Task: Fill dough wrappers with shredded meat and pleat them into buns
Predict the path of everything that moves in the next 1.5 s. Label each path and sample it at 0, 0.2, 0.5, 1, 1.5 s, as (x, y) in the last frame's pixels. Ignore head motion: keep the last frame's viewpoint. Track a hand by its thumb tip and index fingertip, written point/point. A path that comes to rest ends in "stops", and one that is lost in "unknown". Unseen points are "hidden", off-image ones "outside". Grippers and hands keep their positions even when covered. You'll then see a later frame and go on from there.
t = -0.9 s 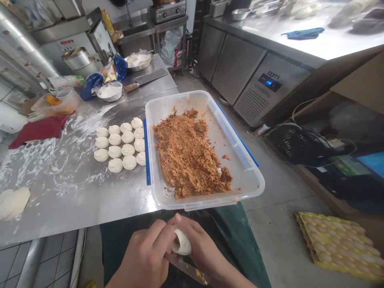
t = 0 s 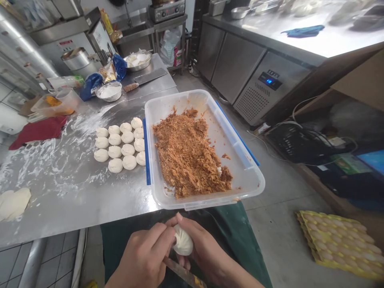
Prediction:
flat metal filling spatula: (185, 274) (187, 275) (186, 276) (177, 280) (174, 279)
left hand: (165, 240)/(179, 232) (164, 245)/(181, 230) (164, 247)/(181, 231) stops

